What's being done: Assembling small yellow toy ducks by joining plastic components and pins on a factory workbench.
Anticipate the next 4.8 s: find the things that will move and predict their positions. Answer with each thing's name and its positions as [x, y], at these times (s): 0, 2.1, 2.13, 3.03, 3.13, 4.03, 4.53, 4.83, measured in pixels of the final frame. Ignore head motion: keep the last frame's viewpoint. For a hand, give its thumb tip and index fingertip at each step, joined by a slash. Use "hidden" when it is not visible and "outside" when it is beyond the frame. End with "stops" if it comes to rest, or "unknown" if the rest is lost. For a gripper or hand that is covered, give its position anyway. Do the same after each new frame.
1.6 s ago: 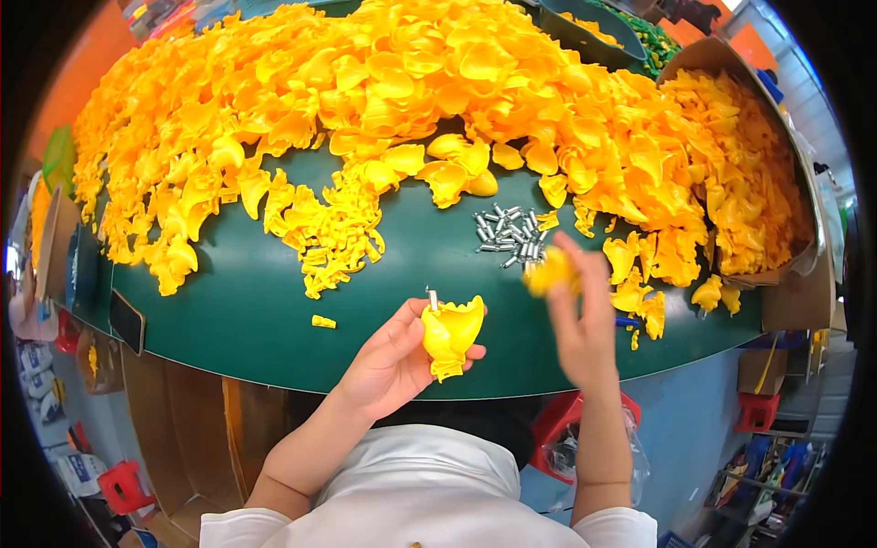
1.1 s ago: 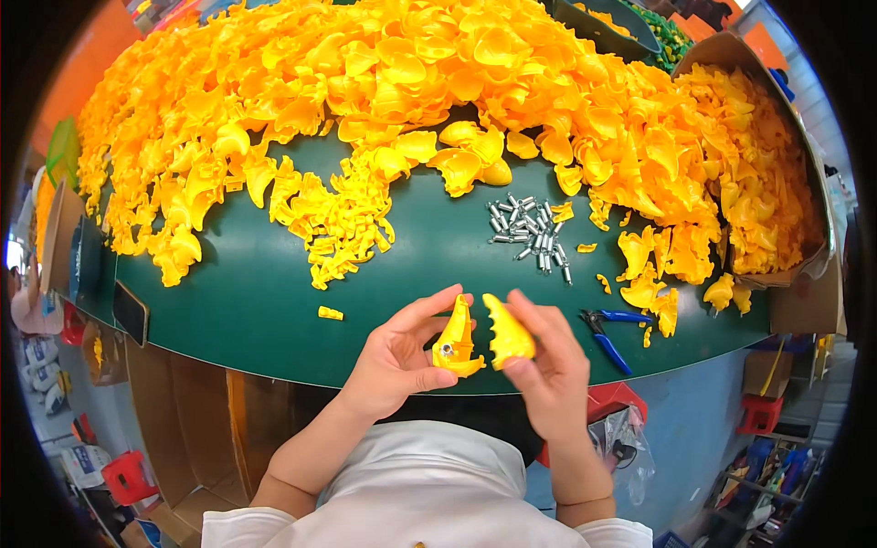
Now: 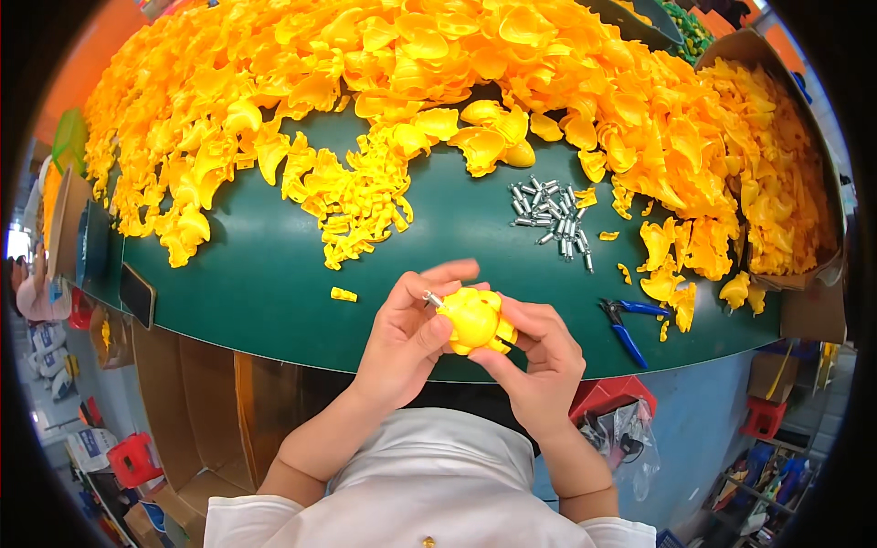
yellow duck half shell with metal pin: [463, 315] [439, 334] [439, 334] [199, 367] [223, 354] hidden hidden hidden
yellow duck half shell: [478, 325] [442, 343] [442, 344] [201, 369] [225, 356] hidden hidden hidden
yellow duck half shell: [271, 152] [271, 152] [271, 152] [271, 152] [271, 152] [433, 307] [445, 319] [443, 322]
silver metal pin: hidden hidden hidden hidden hidden [524, 230] [475, 313] [471, 314]
left hand: [448, 323]/[453, 291] [440, 357]/[440, 326] [441, 356]/[440, 326] [165, 334]/[171, 346] [174, 297]/[173, 297] [448, 353]/[439, 343] [448, 306]/[448, 287] [446, 300]/[445, 294]
right hand: [470, 359]/[500, 296] [441, 370]/[453, 316] [440, 368]/[454, 317] [433, 249]/[431, 240] [427, 222]/[426, 213] [529, 236]/[531, 227] [480, 324]/[477, 312] [478, 321]/[475, 309]

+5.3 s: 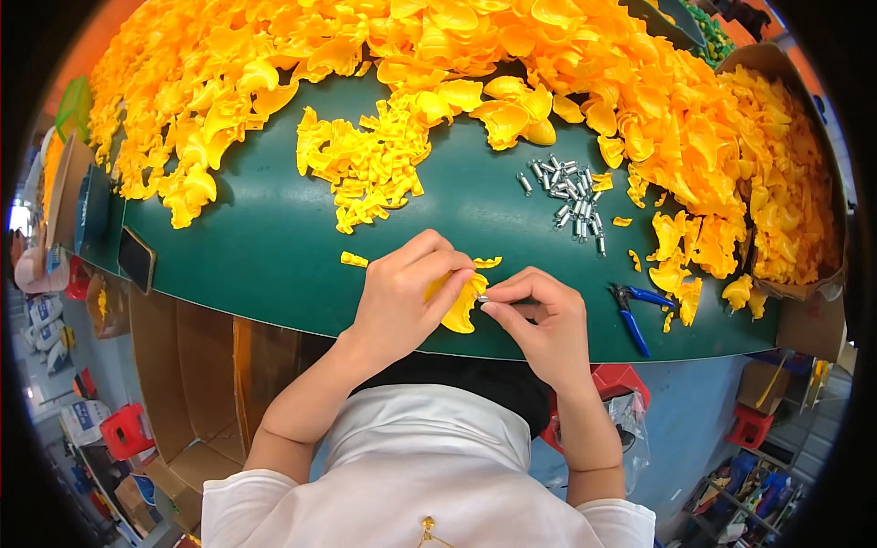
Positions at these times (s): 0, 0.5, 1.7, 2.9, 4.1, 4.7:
yellow duck half shell: [459, 299] [453, 303] [455, 318] [463, 301] [464, 310] [470, 301]
silver metal pin: [482, 299] [494, 304] [493, 306] [487, 278] [495, 320] [501, 319]
yellow oval duck belly piece: [611, 151] [611, 151] [611, 151] [611, 151] [614, 162] [490, 287]
left hand: [460, 275]/[462, 268] [466, 291]/[471, 262] [439, 348]/[456, 311] [441, 330]/[454, 321] [447, 332]/[460, 315] [457, 333]/[473, 310]
right hand: [489, 309]/[489, 298] [491, 315]/[486, 292] [495, 318]/[494, 292] [511, 299]/[506, 284] [619, 165]/[617, 156] [507, 287]/[498, 272]

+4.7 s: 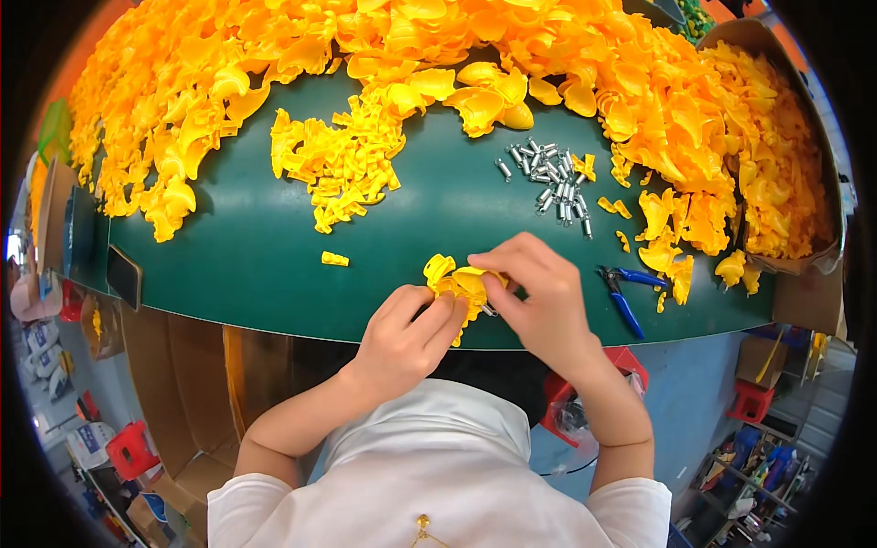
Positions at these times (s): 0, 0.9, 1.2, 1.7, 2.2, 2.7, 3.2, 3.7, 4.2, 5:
yellow duck half shell: [455, 293] [453, 295] [451, 294] [454, 297] [450, 295] [480, 323] [445, 286] [450, 297] [451, 300] [460, 308]
silver metal pin: [488, 310] hidden hidden [488, 305] [483, 294] [476, 280] [417, 254] [430, 297] [450, 321] [467, 339]
yellow oval duck belly piece: [473, 278] [466, 278] [460, 281] [455, 284] [461, 286] hidden hidden hidden hidden hidden
yellow duck half shell: hidden hidden hidden [657, 214] [657, 214] [656, 213] [519, 301] [511, 277] [479, 301] [489, 306]
left hand: [444, 326]/[458, 303] [446, 327]/[459, 302] [446, 325]/[459, 302] [447, 322]/[460, 302] [457, 334]/[460, 315] [451, 306]/[495, 295] [418, 301]/[442, 253] [428, 325]/[439, 276] [460, 350]/[451, 248] [465, 366]/[463, 262]
right hand: [491, 277]/[481, 262] [480, 281]/[473, 269] [471, 286]/[477, 279] [482, 299]/[468, 274] [485, 297]/[476, 269] [627, 230]/[630, 214] [525, 287]/[513, 260] [492, 300]/[520, 256] [469, 346]/[484, 269] [476, 357]/[482, 280]

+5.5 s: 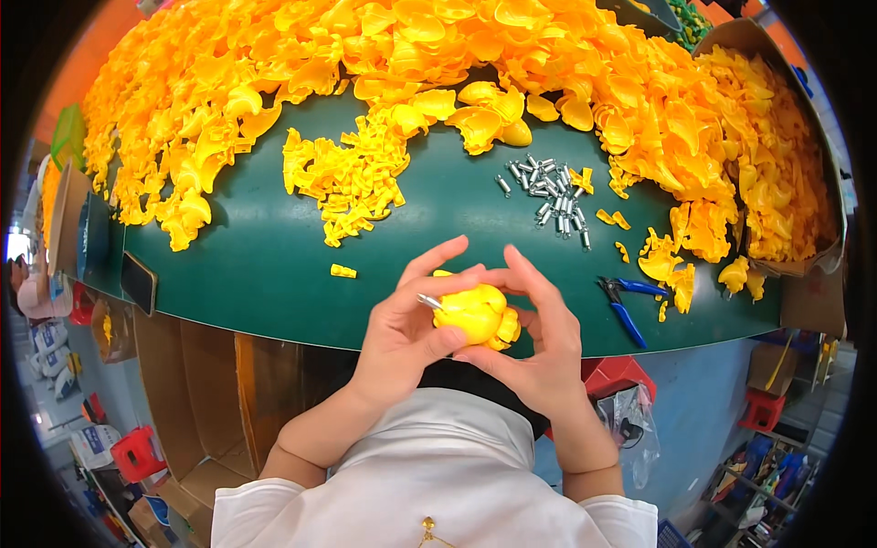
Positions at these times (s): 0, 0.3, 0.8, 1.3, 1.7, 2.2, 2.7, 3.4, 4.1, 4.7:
yellow duck half shell: [469, 308] [454, 306] [440, 302] [433, 308] [344, 352] [206, 330] hidden hidden hidden hidden
silver metal pin: [429, 301] [408, 303] [393, 291] [459, 299] [335, 380] hidden hidden hidden hidden hidden
yellow duck half shell: [481, 321] [465, 318] [451, 315] [434, 320] [354, 358] [208, 331] hidden hidden hidden hidden
yellow duck half shell: [297, 162] [297, 162] [297, 162] [297, 162] [297, 162] [297, 162] [307, 188] [459, 274] [466, 272] [451, 285]
silver metal pin: hidden hidden hidden hidden hidden hidden [523, 172] [481, 275] [492, 271] [489, 278]
left hand: [468, 333]/[455, 261] [453, 346]/[451, 271] [427, 339]/[428, 255] [436, 335]/[428, 294] [251, 309]/[324, 349] [187, 295]/[183, 284] [317, 218]/[310, 217] [458, 311]/[460, 302] [458, 309]/[461, 300] [439, 319]/[420, 271]
right hand: [458, 352]/[490, 261] [470, 347]/[487, 301] [446, 354]/[470, 294] [440, 340]/[444, 285] [369, 390]/[364, 362] [486, 272]/[481, 251] [511, 195]/[516, 180] [490, 284]/[487, 273] [504, 273]/[501, 264] [491, 282]/[474, 269]

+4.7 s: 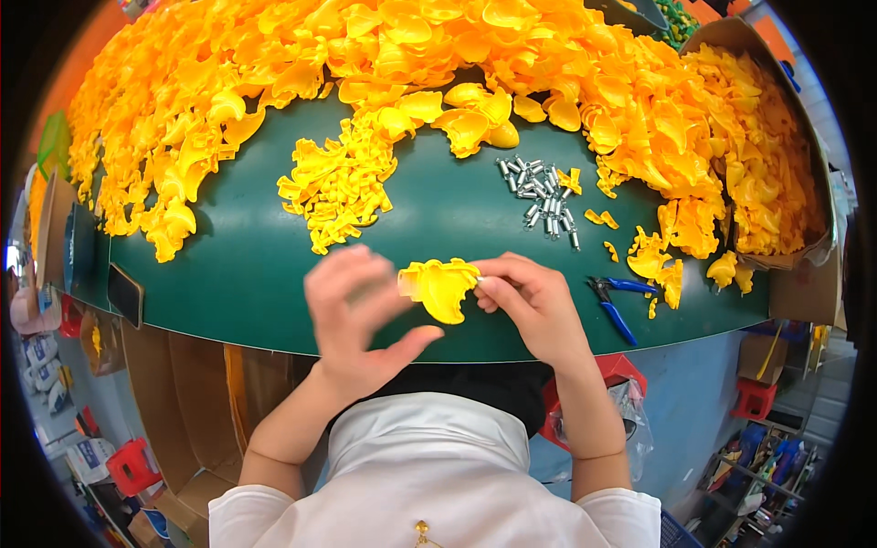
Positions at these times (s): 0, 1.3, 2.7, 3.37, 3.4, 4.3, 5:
yellow duck half shell: [441, 288] [477, 299] [476, 293] [457, 307] [457, 306] stops
silver metal pin: [480, 279] [487, 269] [489, 264] [490, 306] [490, 306] [491, 320] hidden
yellow oval duck belly piece: [503, 134] [503, 134] [503, 134] [499, 132] [499, 132] [483, 286] [467, 290]
left hand: [431, 323]/[411, 275] [460, 330]/[473, 315] [457, 325]/[477, 310] [437, 330]/[454, 313] [436, 331]/[455, 312] [446, 334]/[460, 309] [448, 329]/[459, 309]
right hand: [482, 284]/[465, 271] [601, 222]/[606, 213] [518, 271]/[505, 248] [493, 154]/[504, 112] [500, 153]/[510, 113] [499, 281]/[489, 266] [476, 292]/[476, 279]

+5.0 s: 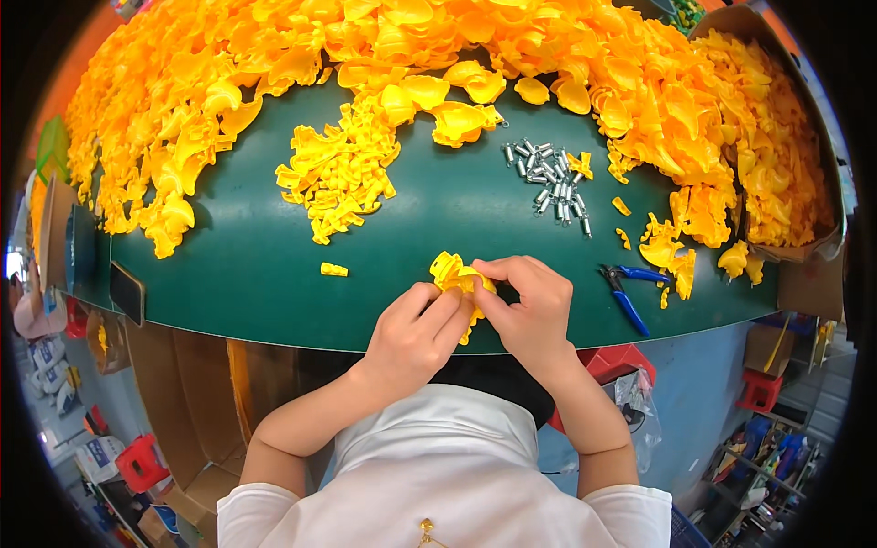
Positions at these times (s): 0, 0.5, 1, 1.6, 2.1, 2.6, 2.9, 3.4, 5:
yellow duck half shell: [460, 290] [460, 293] [462, 294] [466, 338] [471, 301] [463, 311] [463, 313] [465, 305] [431, 307]
silver metal pin: hidden hidden hidden [475, 293] [448, 281] [455, 338] [458, 340] [474, 329] [472, 319]
yellow duck half shell: [662, 242] [662, 242] [662, 242] [662, 242] [585, 277] [498, 310] [495, 312] [485, 304] [436, 320]
left hand: [454, 320]/[465, 299] [448, 321]/[463, 302] [455, 330]/[467, 299] [439, 305]/[490, 300] [447, 315]/[469, 247] [464, 365]/[468, 258] [463, 368]/[469, 262] [473, 357]/[460, 261] [437, 338]/[419, 315]
right hand: [482, 282]/[482, 268] [482, 302]/[475, 270] [489, 303]/[484, 268] [605, 278]/[604, 258] [575, 298]/[598, 228] [475, 354]/[492, 273] [470, 356]/[490, 277] [465, 360]/[473, 279] [440, 343]/[443, 308]

